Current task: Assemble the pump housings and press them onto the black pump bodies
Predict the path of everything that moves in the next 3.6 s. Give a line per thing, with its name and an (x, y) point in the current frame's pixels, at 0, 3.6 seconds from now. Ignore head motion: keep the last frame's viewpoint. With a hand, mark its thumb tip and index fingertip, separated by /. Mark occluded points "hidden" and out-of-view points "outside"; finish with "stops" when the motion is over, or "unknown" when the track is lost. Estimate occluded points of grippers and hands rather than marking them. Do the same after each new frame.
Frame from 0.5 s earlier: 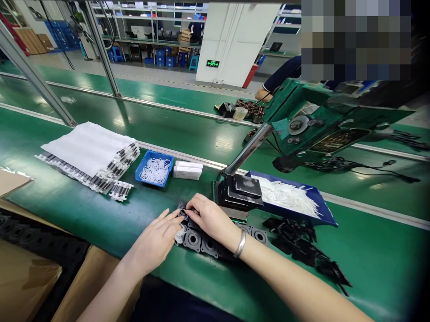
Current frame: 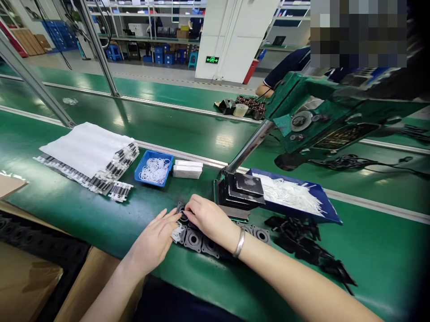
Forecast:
bunch of white O-rings: (177, 233) (188, 225)
left hand: (167, 233)/(181, 229) (199, 223)/(195, 216)
right hand: (185, 211)/(188, 213) (199, 218)/(204, 223)

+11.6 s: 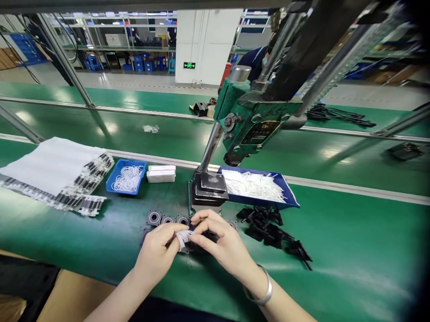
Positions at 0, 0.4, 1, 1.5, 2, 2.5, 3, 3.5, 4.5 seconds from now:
bunch of white O-rings: (183, 238) (189, 243) (195, 242) (199, 241) (199, 237) (207, 238) (217, 240) stops
left hand: (177, 234)/(189, 232) (182, 237)/(194, 236) (194, 244)/(203, 243) (193, 235)/(204, 234) (198, 232)/(202, 233) (214, 244)/(220, 245) (210, 234)/(222, 235) (211, 233)/(223, 233) (206, 236)/(219, 235)
right hand: (189, 235)/(193, 239) (202, 220)/(205, 226) (215, 226)/(204, 223) (212, 237)/(213, 242) (226, 223)/(226, 229) (230, 223)/(217, 219) (233, 238)/(230, 235) (243, 223)/(243, 231) (232, 244)/(228, 240)

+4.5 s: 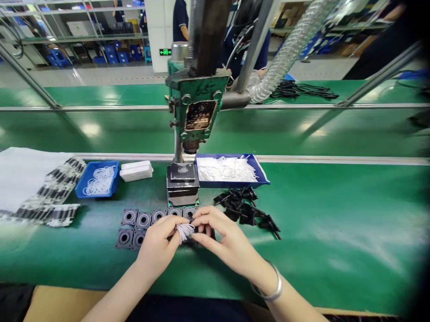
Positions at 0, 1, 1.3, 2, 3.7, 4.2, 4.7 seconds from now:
bunch of white O-rings: (185, 232) hidden hidden (112, 272) (131, 271) stops
left hand: (176, 227)/(187, 224) (111, 268)/(122, 261) (111, 267)/(121, 259) (107, 266)/(119, 260) (123, 266)/(134, 259) (141, 258)/(148, 245) (130, 270)/(138, 263)
right hand: (196, 231)/(193, 228) (121, 234)/(122, 234) (132, 239)/(120, 239) (137, 240)/(125, 236) (140, 263)/(140, 258) unknown

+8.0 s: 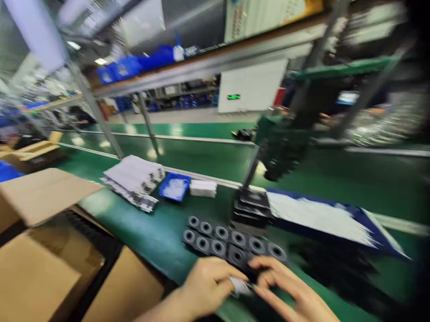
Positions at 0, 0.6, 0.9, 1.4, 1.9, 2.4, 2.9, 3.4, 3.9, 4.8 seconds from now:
bunch of white O-rings: (239, 286) (236, 283) (237, 282) (235, 266) (240, 269) (252, 283) (265, 301) (266, 290) (242, 265) (209, 231)
white O-ring: hidden hidden hidden hidden hidden hidden hidden (275, 288) (283, 271) (281, 275)
left hand: (238, 279)/(249, 284) (231, 272)/(242, 276) (232, 273)/(243, 276) (232, 261)/(241, 261) (235, 263)/(248, 264) (258, 287)/(264, 286) (255, 287)/(269, 290) (263, 283)/(273, 283) (284, 296)/(291, 297) (212, 232)/(215, 230)
right hand: (253, 285)/(260, 292) (242, 247)/(245, 252) (255, 256)/(242, 248) (254, 268)/(252, 260) (270, 258)/(271, 263) (285, 267)/(265, 255) (299, 283)/(283, 267) (292, 286)/(295, 292) (294, 265)/(295, 271) (277, 290)/(288, 237)

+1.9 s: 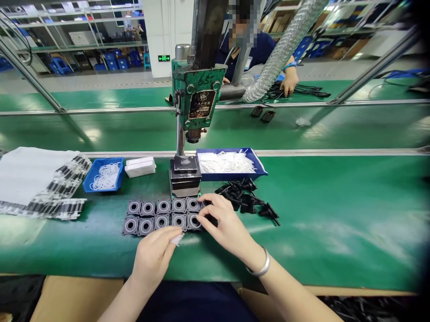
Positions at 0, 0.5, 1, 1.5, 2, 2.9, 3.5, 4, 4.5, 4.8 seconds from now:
bunch of white O-rings: (177, 240) (187, 248) (198, 256) (197, 248) (177, 238) (142, 221) (102, 176) hidden hidden hidden
stack of white impeller rotors: (70, 209) (70, 209) (70, 209) (70, 209) (70, 209) (70, 209) (70, 209) (70, 209) (76, 205) (117, 226)
white O-ring: hidden hidden hidden (204, 239) (210, 218) (209, 221) (209, 221) (209, 221) (209, 221) hidden
left hand: (173, 237)/(183, 232) (193, 245)/(198, 240) (190, 249)/(200, 243) (194, 243)/(202, 237) (211, 241)/(215, 237) (145, 220)/(150, 215) (103, 174)/(102, 173) (67, 186)/(64, 186) (83, 211)/(71, 203) (117, 239)/(114, 213)
right hand: (200, 215)/(200, 220) (209, 217)/(196, 214) (218, 227)/(207, 221) (214, 233)/(216, 236) (215, 212)/(216, 215) (206, 238)/(210, 192) (201, 229)/(203, 197) unknown

